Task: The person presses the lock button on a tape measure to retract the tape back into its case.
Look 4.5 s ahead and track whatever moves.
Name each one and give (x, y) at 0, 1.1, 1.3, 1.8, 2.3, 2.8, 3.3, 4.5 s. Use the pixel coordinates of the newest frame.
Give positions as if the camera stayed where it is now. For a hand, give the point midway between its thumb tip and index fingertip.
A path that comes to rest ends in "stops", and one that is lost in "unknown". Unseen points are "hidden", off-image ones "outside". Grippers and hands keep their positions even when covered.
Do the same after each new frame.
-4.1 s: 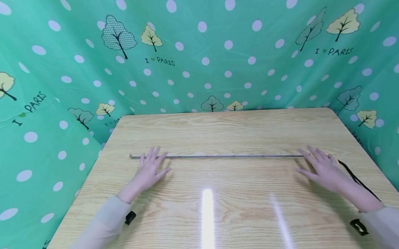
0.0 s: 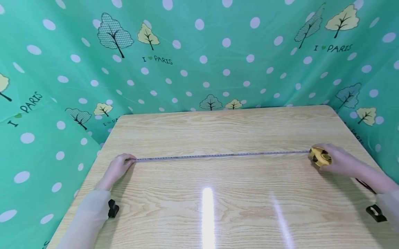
left hand: (131, 161) (123, 154) (122, 154) (120, 154) (120, 155) (122, 155) (123, 155) (126, 154)

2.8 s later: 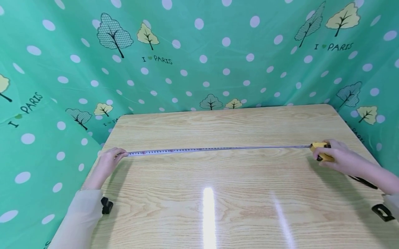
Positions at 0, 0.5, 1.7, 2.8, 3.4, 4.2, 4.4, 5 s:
yellow tape measure: (322, 152) (322, 153) (319, 153) (315, 153) (312, 153) (308, 153) (307, 153) (304, 153)
left hand: (122, 155) (123, 155) (126, 154) (130, 153) (132, 152) (137, 152) (138, 152) (142, 152)
right hand: (320, 165) (316, 158) (315, 155) (311, 156) (307, 156) (304, 156) (303, 156) (300, 156)

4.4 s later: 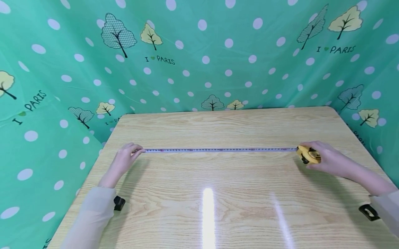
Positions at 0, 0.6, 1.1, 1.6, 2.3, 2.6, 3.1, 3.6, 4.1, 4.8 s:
yellow tape measure: (309, 154) (306, 155) (305, 155) (304, 155) (300, 155) (298, 154) (295, 155) (292, 155) (290, 155) (288, 155)
left hand: (139, 151) (144, 152) (148, 151) (151, 151) (152, 151) (153, 151) (155, 151) (157, 151) (159, 151) (161, 151)
right hand: (304, 157) (301, 157) (299, 158) (299, 157) (295, 157) (293, 157) (290, 157) (287, 157) (285, 157) (283, 157)

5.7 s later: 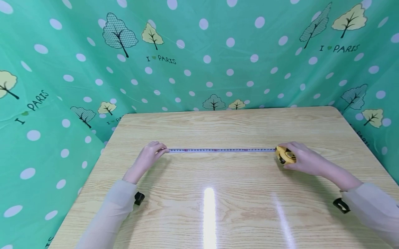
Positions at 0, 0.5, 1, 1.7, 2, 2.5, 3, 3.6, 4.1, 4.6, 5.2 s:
yellow tape measure: (286, 155) (283, 155) (281, 155) (278, 155) (278, 154) (276, 153) (275, 154) (273, 154) (272, 153) (271, 153) (268, 153)
left hand: (165, 152) (167, 152) (169, 152) (172, 152) (173, 151) (175, 150) (176, 151) (178, 150) (180, 150) (181, 150) (184, 149)
right hand: (281, 157) (278, 157) (277, 156) (273, 156) (273, 155) (271, 155) (270, 155) (269, 155) (268, 155) (266, 155) (264, 155)

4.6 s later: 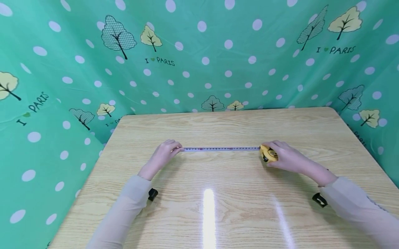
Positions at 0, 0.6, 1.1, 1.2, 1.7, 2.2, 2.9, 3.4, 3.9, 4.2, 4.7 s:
yellow tape measure: (269, 154) (266, 153) (265, 153) (265, 153) (263, 153) (262, 153) (259, 152) (257, 153) (254, 152) stops
left hand: (180, 150) (182, 150) (185, 150) (185, 150) (187, 150) (190, 150) (193, 151) (195, 151) (197, 151) (199, 151) (201, 150)
right hand: (264, 155) (262, 155) (261, 154) (260, 154) (259, 154) (258, 154) (254, 154) (252, 154) (249, 154) (248, 154) (246, 154)

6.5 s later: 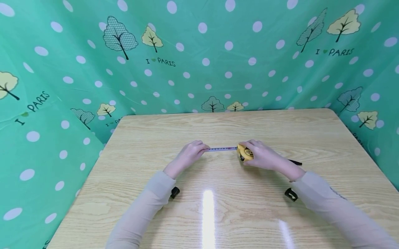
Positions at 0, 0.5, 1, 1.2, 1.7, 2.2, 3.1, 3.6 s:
yellow tape measure: (245, 153) (242, 153) (241, 153) (241, 153) (239, 153) (238, 153) (234, 154) (234, 154)
left hand: (207, 151) (209, 151) (210, 150) (210, 151) (211, 151) (212, 152) stops
right hand: (240, 155) (237, 155) (236, 155) (235, 155) (234, 155) (233, 156) (229, 156) (229, 156)

